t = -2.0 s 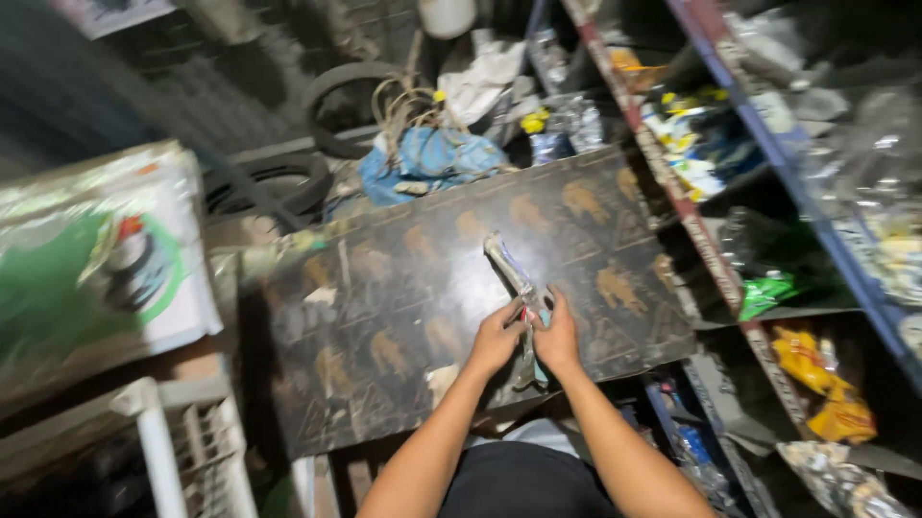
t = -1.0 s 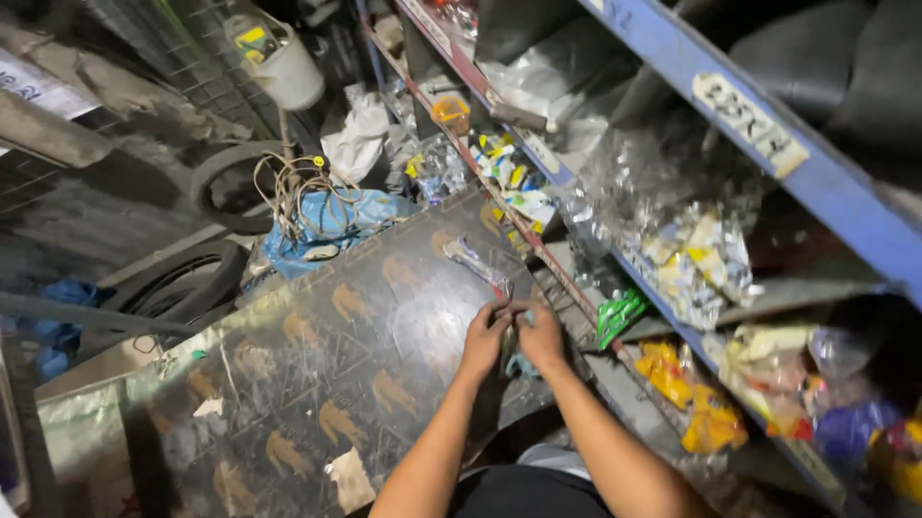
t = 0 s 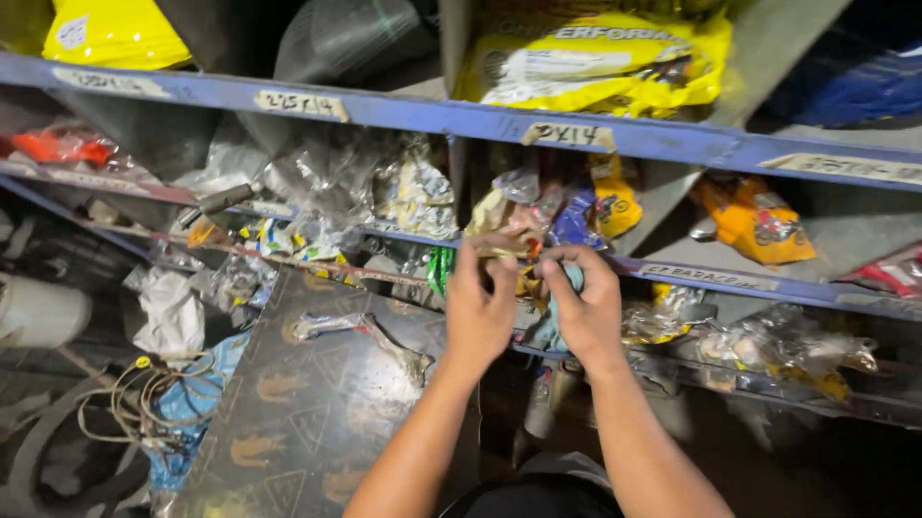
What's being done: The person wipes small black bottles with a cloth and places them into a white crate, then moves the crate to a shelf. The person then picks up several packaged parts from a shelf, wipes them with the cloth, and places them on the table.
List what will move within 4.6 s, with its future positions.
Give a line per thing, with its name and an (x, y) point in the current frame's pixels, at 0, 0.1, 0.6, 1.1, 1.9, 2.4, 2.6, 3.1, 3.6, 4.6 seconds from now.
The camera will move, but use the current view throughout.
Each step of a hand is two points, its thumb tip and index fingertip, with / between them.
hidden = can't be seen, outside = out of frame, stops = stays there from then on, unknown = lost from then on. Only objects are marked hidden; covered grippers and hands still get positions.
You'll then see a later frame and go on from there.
light blue cloth: (550, 322) (569, 261) (550, 208) (558, 270) (461, 434) (390, 497) (408, 466) (437, 419) (456, 363) (544, 358)
slim red and blue packaged part: (516, 184) (516, 184) (523, 187) (527, 202) (426, 313) (300, 399) (257, 417) (330, 372) (347, 372) (364, 348)
left hand: (506, 256)/(507, 236) (509, 227)/(492, 207) (515, 225)/(492, 187) (503, 233)/(523, 227) (425, 363)/(439, 369) (336, 442)/(331, 422) (312, 431)/(302, 417) (375, 379)/(370, 383) (389, 379)/(381, 382) (487, 286)/(502, 330)
right hand: (545, 261)/(538, 263) (541, 245)/(541, 237) (522, 215)/(537, 187) (530, 254)/(526, 248) (431, 402)/(439, 394) (344, 479)/(358, 457) (340, 496)/(345, 429) (399, 403)/(392, 392) (400, 399)/(392, 380) (546, 292)/(532, 296)

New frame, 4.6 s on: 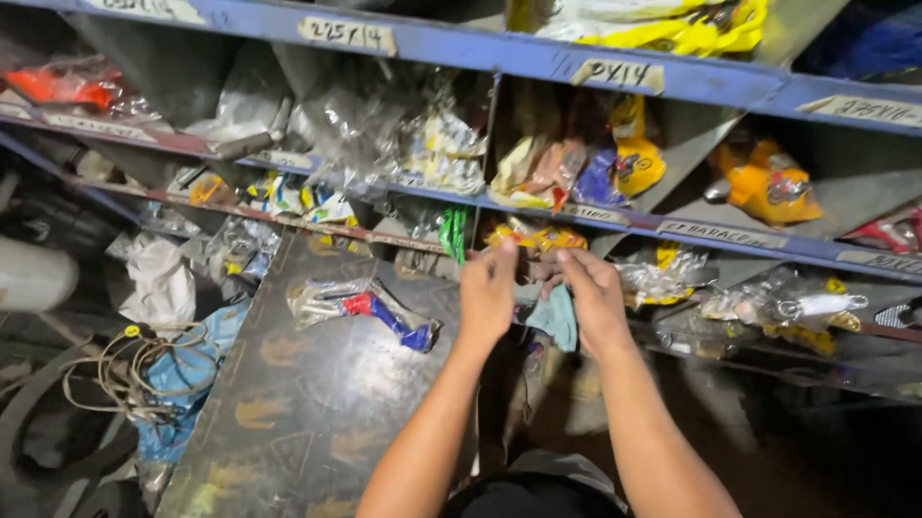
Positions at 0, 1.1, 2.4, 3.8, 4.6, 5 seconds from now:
light blue cloth: (555, 317) (552, 272) (524, 378) (447, 342) (466, 344) (505, 338)
pale yellow and pink packaged part: (533, 173) (546, 174) (539, 226) (345, 294) (365, 292) (365, 292)
left hand: (506, 239)/(517, 284) (517, 180)/(512, 195) (488, 336)/(485, 364) (400, 300)/(386, 290) (433, 297)/(436, 290) (469, 298)/(477, 288)
right hand: (561, 252)/(546, 257) (554, 210)/(541, 253) (523, 301)/(512, 297) (420, 307)/(412, 306) (435, 296)/(431, 292) (495, 283)/(487, 281)

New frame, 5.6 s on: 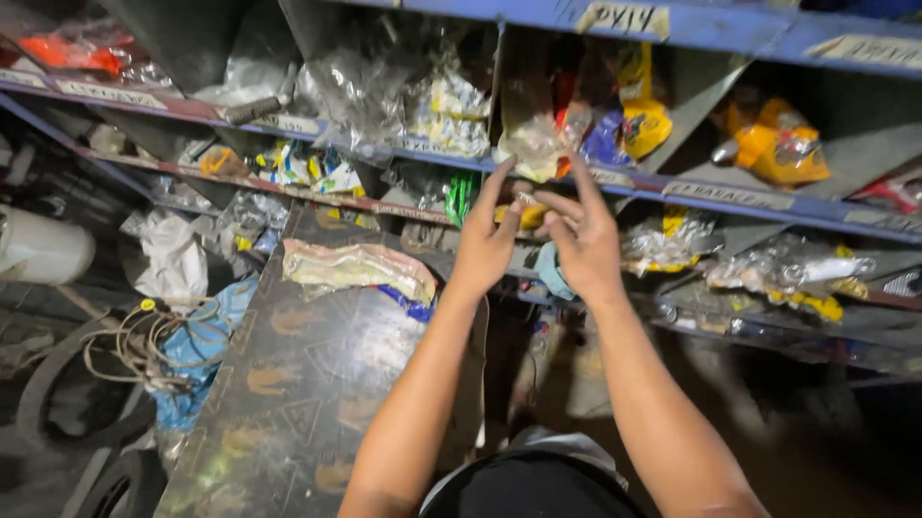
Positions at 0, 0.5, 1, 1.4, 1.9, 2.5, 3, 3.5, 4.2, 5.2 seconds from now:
light blue cloth: (552, 270) (541, 257) (566, 242) (536, 292) (538, 323) (550, 370) (515, 381) (475, 355) (435, 281) (447, 269)
yellow and red packaged part with pale back: (534, 144) (523, 143) (535, 139) (531, 177) (543, 201) (509, 247) (433, 285) (389, 297) (339, 270) (311, 267)
left hand: (519, 209)/(514, 158) (514, 216)/(507, 166) (527, 219)/(518, 154) (494, 257)/(504, 232) (458, 241)/(475, 247) (513, 272)/(496, 257) (456, 305)/(443, 313) (402, 297)/(392, 306) (345, 275)/(338, 270) (354, 279)/(334, 266)
right hand: (551, 218)/(576, 151) (531, 211)/(550, 167) (561, 204)/(574, 158) (599, 200)/(556, 189) (549, 234)/(551, 245) (526, 320)/(527, 296) (471, 347)/(493, 359) (424, 317)/(430, 328) (374, 267)/(388, 276) (402, 318)/(392, 288)

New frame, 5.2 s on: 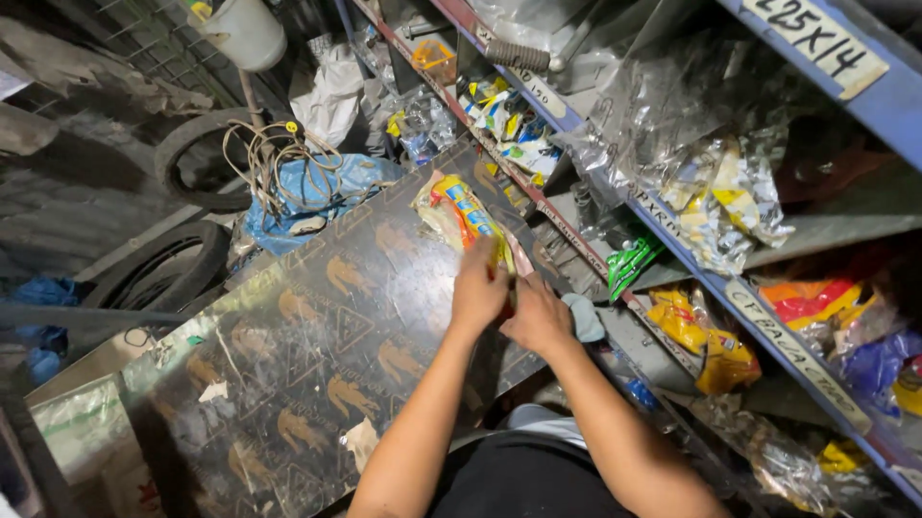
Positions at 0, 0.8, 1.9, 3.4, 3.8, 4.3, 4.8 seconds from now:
light blue cloth: (583, 318) (561, 424) (770, 472) (705, 461) (717, 457) (711, 492) (623, 486)
yellow and red packaged part with pale back: (474, 223) (485, 244) stops
bunch of red and blue packaged parts: (879, 367) (879, 367) (879, 367) (845, 342) (784, 346) (818, 370) (759, 373)
left hand: (503, 266)/(492, 236) (570, 364)/(578, 364) (893, 456)/(912, 362) (862, 424)/(793, 410) (802, 395)/(748, 405) (781, 440)/(804, 410) (680, 441)/(676, 444)
right hand: (510, 325)/(520, 290) (584, 368)/(585, 354) (797, 397)/(893, 378) (816, 440)/(785, 410) (887, 421)/(806, 382) (780, 406)/(778, 402) (702, 413)/(718, 405)

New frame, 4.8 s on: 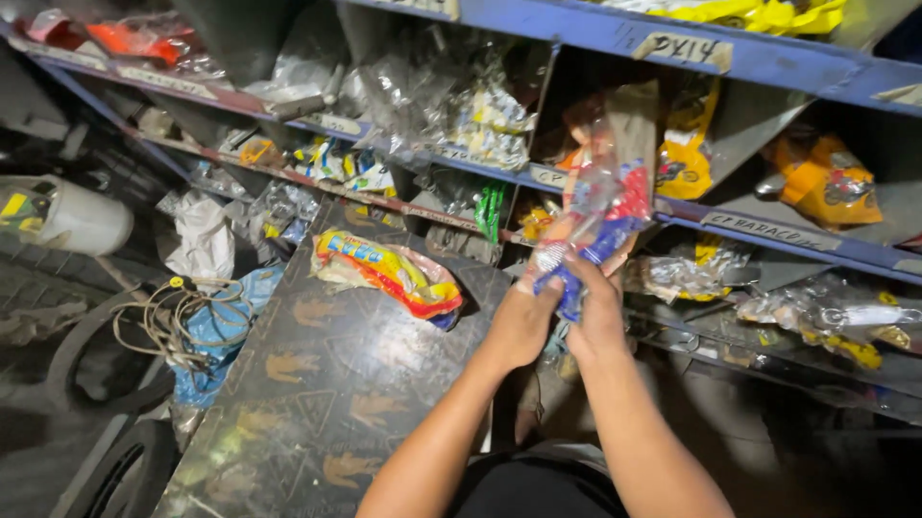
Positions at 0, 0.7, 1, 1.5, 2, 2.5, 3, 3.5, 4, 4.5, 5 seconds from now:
light blue cloth: (559, 345) (498, 411) (455, 425) (447, 382) (469, 328) (452, 360) (518, 370) (640, 294) (640, 254) (647, 239) (629, 263)
bunch of red and blue packaged parts: (601, 209) (539, 253) (397, 301) (357, 331) (364, 316) (360, 308) (374, 297) stops
bunch of yellow and orange packaged parts: (683, 155) (683, 155) (683, 155) (683, 155) (683, 155) (683, 155) (683, 155) (683, 155) (653, 134) (652, 144) (653, 144)
left hand: (562, 280)/(571, 289) (450, 287)/(474, 288) (397, 334)/(406, 340) (367, 350)/(368, 349) (386, 331)/(378, 322) (396, 315)/(391, 315) (480, 295)/(484, 282) (610, 222)/(602, 179) (634, 157)/(608, 154) (622, 162)/(596, 178) (618, 158)/(596, 157)
right hand: (567, 254)/(579, 243) (485, 360)/(509, 317) (407, 386)/(405, 352) (392, 381)/(392, 353) (412, 353)/(417, 322) (394, 336)/(404, 324) (498, 322)/(496, 298) (660, 234)/(689, 195) (684, 198)/(696, 179) (673, 183)/(681, 187) (669, 213)/(695, 189)

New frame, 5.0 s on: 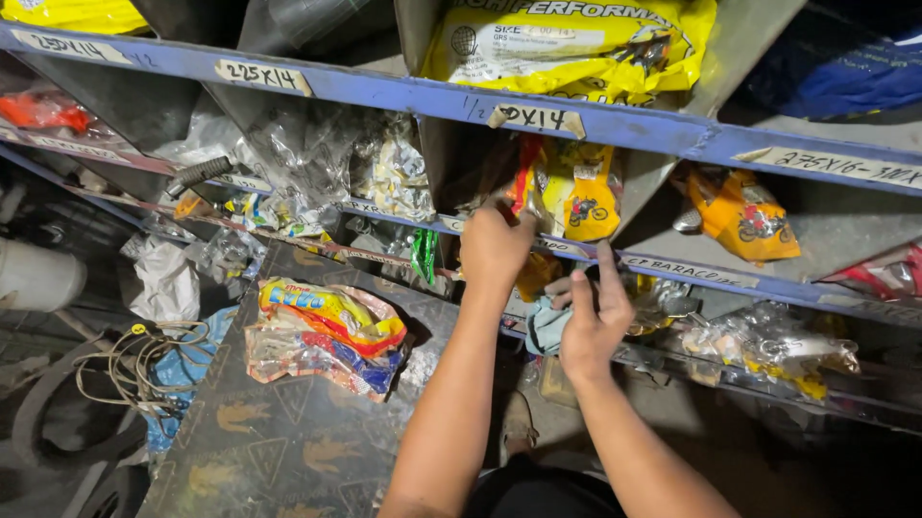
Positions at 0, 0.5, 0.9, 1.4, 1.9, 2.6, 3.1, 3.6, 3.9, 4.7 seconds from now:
light blue cloth: (546, 325) (551, 327) (559, 319) (565, 321) (556, 312) (545, 319) (524, 351) (501, 407) (504, 423) (407, 497)
bunch of yellow and orange packaged parts: (566, 190) (553, 188) (551, 187) (540, 183) (549, 178) (546, 194) (545, 220) (552, 255) (539, 252) (350, 339)
left hand: (525, 216)/(509, 212) (526, 218)/(516, 215) (521, 225)/(481, 199) (523, 215)/(486, 216) (534, 215)/(520, 237) (513, 222)/(509, 256) (492, 270)/(475, 328) (474, 285)/(465, 299) (528, 344)/(518, 319) (350, 420)/(331, 402)
right hand: (578, 272)/(602, 243) (551, 258)/(594, 223) (538, 245)/(576, 205) (541, 249)/(569, 220) (554, 244)/(566, 228) (556, 243)/(563, 232) (567, 267)/(566, 253) (548, 336)/(557, 349) (512, 365)/(543, 373) (350, 449)/(361, 415)

